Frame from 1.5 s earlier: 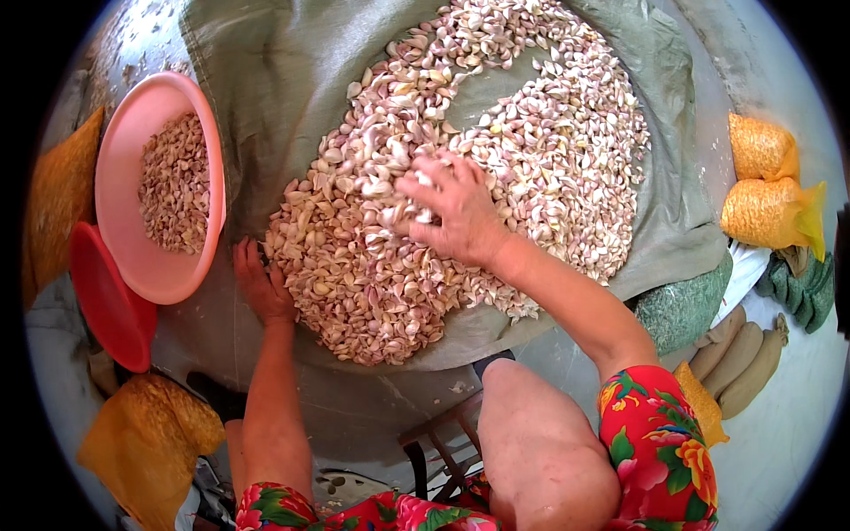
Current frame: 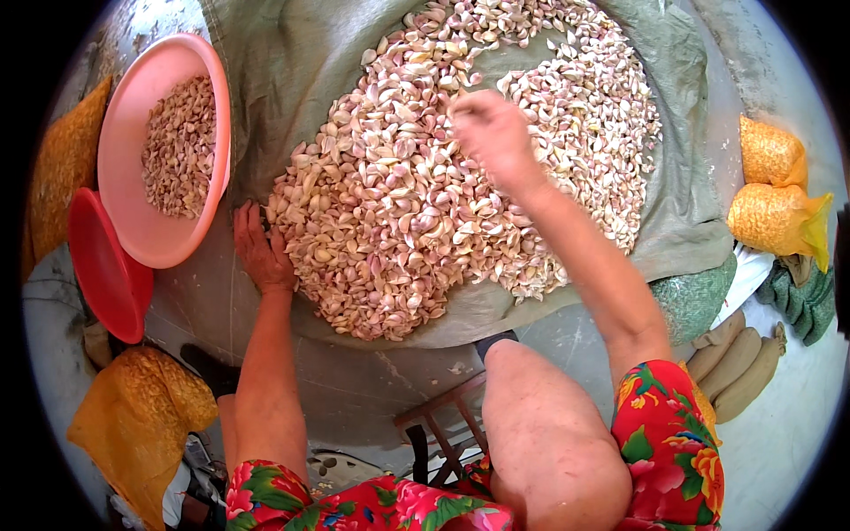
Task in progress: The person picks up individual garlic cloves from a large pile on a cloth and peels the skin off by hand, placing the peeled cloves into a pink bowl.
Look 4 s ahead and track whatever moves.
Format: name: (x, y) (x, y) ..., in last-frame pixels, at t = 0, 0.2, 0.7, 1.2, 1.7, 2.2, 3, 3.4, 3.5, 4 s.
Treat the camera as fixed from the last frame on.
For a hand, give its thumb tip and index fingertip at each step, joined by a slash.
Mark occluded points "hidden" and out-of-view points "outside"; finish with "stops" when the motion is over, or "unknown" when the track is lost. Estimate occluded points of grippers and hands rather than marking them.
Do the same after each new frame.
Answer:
right hand: (444, 132)/(433, 120) (306, 322)/(264, 288) (560, 121)/(555, 114) (556, 144)/(553, 143) (519, 104)/(515, 100) (523, 120)/(510, 107) (537, 133)/(534, 130) (516, 180)/(510, 178) (500, 195)/(496, 195) (509, 205)/(504, 193)

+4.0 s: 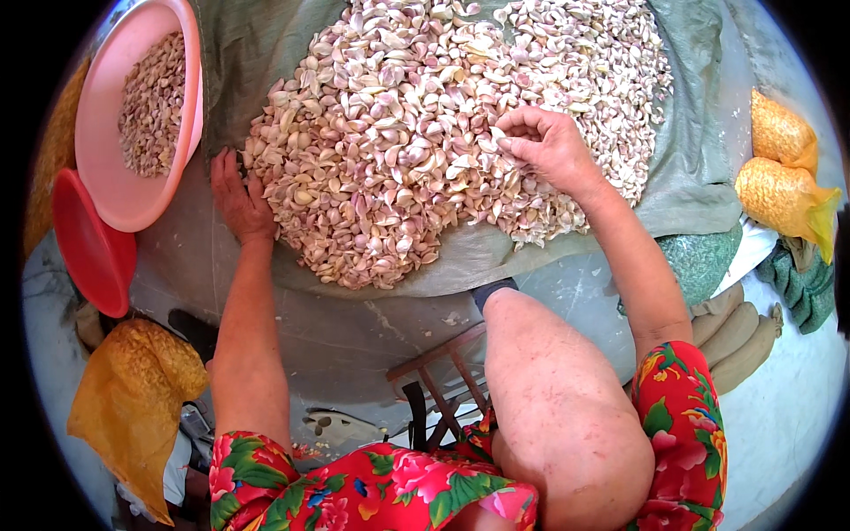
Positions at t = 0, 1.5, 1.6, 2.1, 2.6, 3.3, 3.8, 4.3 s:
garlic clove: (499, 137) (490, 147) (486, 159) (482, 205) (479, 214) (470, 247) (476, 255) (472, 248)
right hand: (505, 141)/(499, 129) (495, 150)/(490, 138) (487, 161)/(486, 151) (493, 197)/(488, 196) (490, 213)/(483, 212) (480, 250)/(477, 247) (485, 255)/(482, 253) (487, 247)/(482, 245)

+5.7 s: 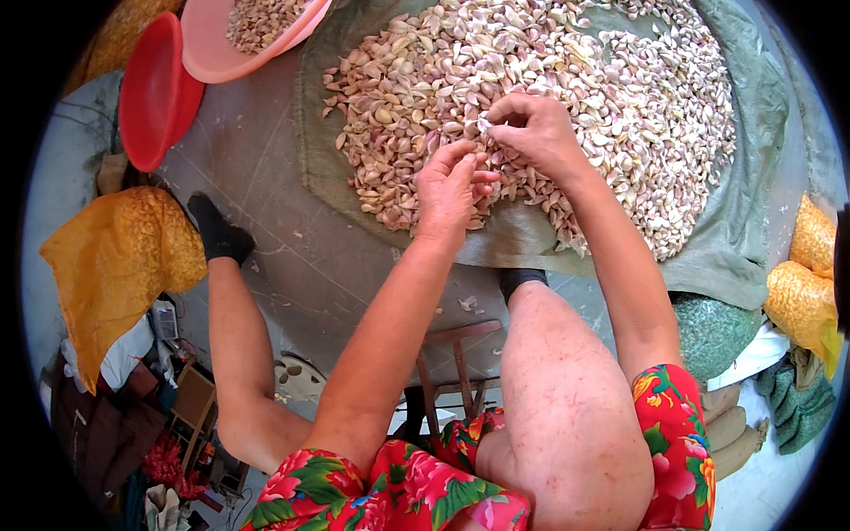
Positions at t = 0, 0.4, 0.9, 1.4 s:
garlic clove: (483, 125) (506, 171) (520, 194) (525, 208)
left hand: (474, 156)/(479, 144) (504, 174)/(505, 164) (514, 209)/(517, 188) (524, 212)/(526, 202)
right hand: (496, 130)/(492, 119) (519, 177)/(513, 167) (527, 199)/(525, 188) (531, 213)/(531, 195)

